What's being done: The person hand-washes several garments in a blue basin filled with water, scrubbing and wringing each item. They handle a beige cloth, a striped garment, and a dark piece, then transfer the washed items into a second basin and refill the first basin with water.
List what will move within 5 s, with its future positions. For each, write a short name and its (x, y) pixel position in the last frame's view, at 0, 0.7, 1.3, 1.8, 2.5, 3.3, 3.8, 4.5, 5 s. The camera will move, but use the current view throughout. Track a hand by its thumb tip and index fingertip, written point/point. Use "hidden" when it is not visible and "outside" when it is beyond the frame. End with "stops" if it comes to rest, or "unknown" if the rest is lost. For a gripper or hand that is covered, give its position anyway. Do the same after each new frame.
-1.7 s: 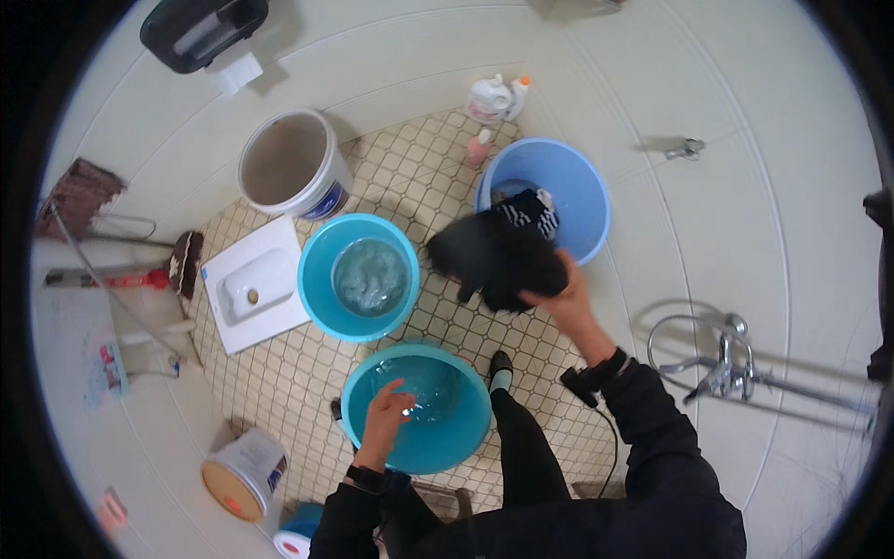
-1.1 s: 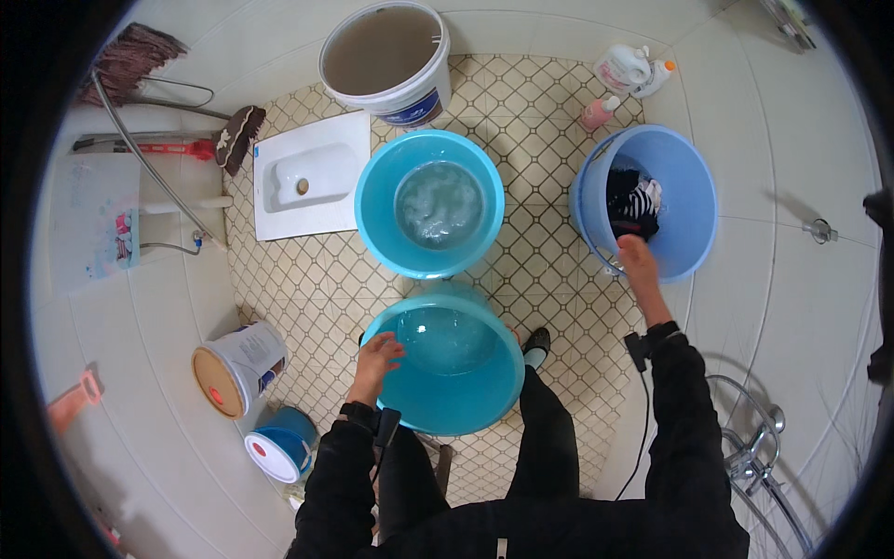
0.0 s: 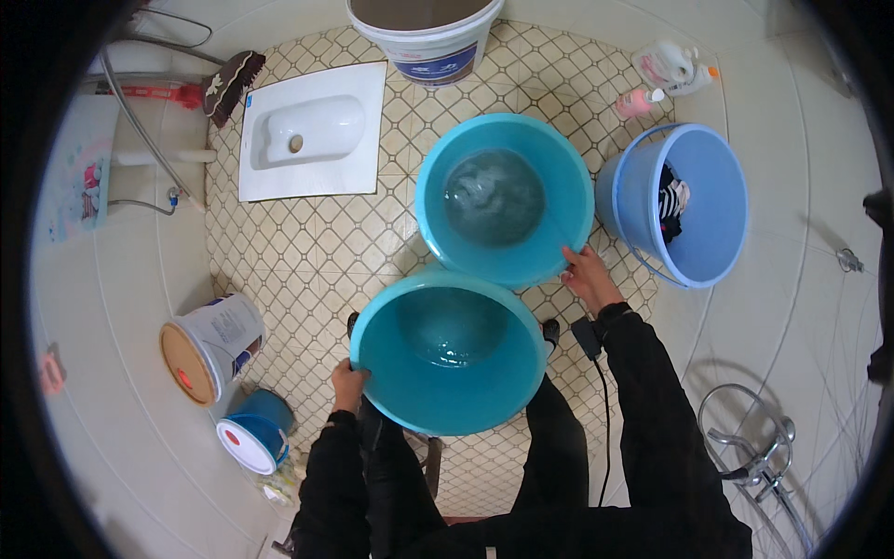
turquoise bucket with wire handle: (504, 200) (574, 262) (574, 262) (574, 262) (574, 263) (552, 277) (567, 313) (550, 272) (528, 234)
wide turquoise basin: (447, 354) (420, 334) (410, 316) (397, 208) (430, 162) (419, 148) stops
left hand: (367, 373)/(364, 366) (332, 321)/(318, 305) (329, 339)/(315, 305) (299, 219)/(291, 182) (330, 181)/(319, 152) (467, 300)/(445, 249) (506, 328)/(468, 281) (437, 298)/(427, 267) (416, 258)/(433, 261)
right hand: (564, 246)/(568, 246) (587, 338)/(586, 339) (479, 374)/(498, 343) (463, 276)/(485, 248) (594, 302)/(617, 299) (573, 341)/(577, 342) (600, 366)/(601, 371) (631, 334)/(657, 306) (544, 157)/(575, 140)

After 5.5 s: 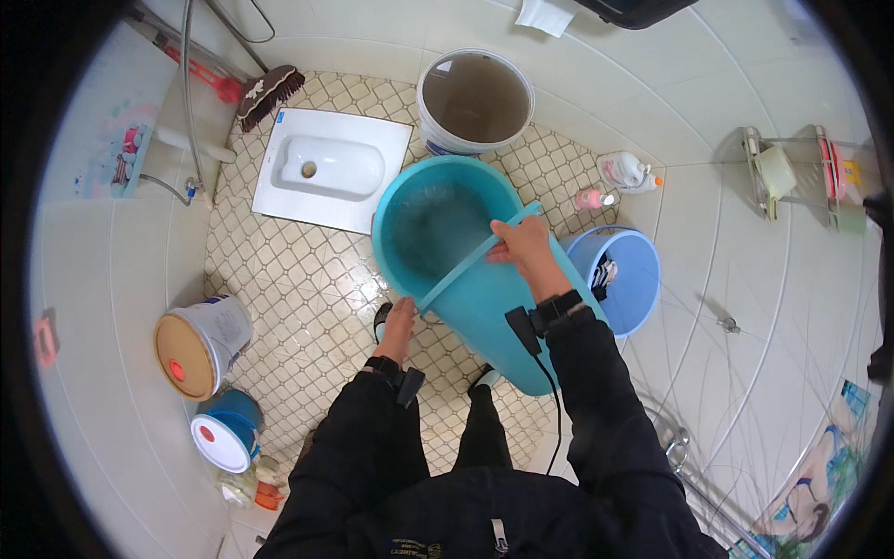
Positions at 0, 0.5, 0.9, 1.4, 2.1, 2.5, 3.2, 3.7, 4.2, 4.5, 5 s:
turquoise bucket with wire handle: (500, 291) (514, 297) (524, 324) (669, 306) (698, 338) (687, 350) (698, 323) (683, 349) (653, 306) (588, 293) (587, 290)
left hand: (410, 297)/(416, 303) (422, 294)/(438, 314) (467, 308)/(478, 317) (649, 312)/(650, 305) (690, 323)/(691, 316) (693, 314)/(692, 310) (692, 317)/(694, 311) (684, 315)/(679, 310) (623, 251)/(619, 243) (470, 251)/(463, 247) (484, 256)/(485, 258)
right hand: (493, 221)/(500, 226) (499, 234)/(507, 238) (573, 313)/(570, 304) (665, 356)/(651, 356) (718, 314)/(714, 326) (717, 314)/(712, 326) (719, 315)/(716, 328) (723, 314)/(708, 312) (668, 347)/(672, 325) (668, 344)/(682, 330) (686, 331)/(699, 332)

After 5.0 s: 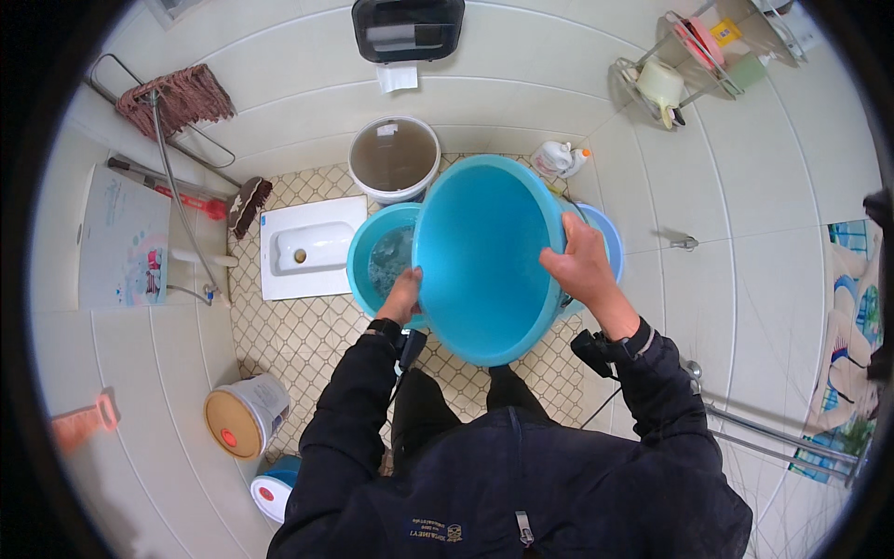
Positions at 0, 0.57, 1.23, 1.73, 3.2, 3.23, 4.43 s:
turquoise bucket with wire handle: (489, 260) (482, 282) (488, 257) (468, 256) (455, 266) (457, 266) (496, 238)
periwinkle blue bucket: (603, 240) (603, 240) (603, 240) (603, 240) (577, 255) (578, 255) (531, 331)
bundle of dark and striped clothes: (579, 260) (579, 260) (579, 260) (579, 260) (579, 260) (579, 260) (531, 322)
left hand: (421, 268)/(429, 271) (449, 329)/(436, 317) (444, 319)/(451, 322) (437, 319)/(444, 318) (431, 322)/(417, 305) (433, 322)/(420, 305) (444, 282)/(435, 259)
right hand: (551, 249)/(567, 246) (527, 255)/(537, 242) (405, 263)/(405, 221) (368, 278)/(362, 257) (555, 293)/(544, 294) (554, 293)/(544, 292) (491, 373)/(492, 374)

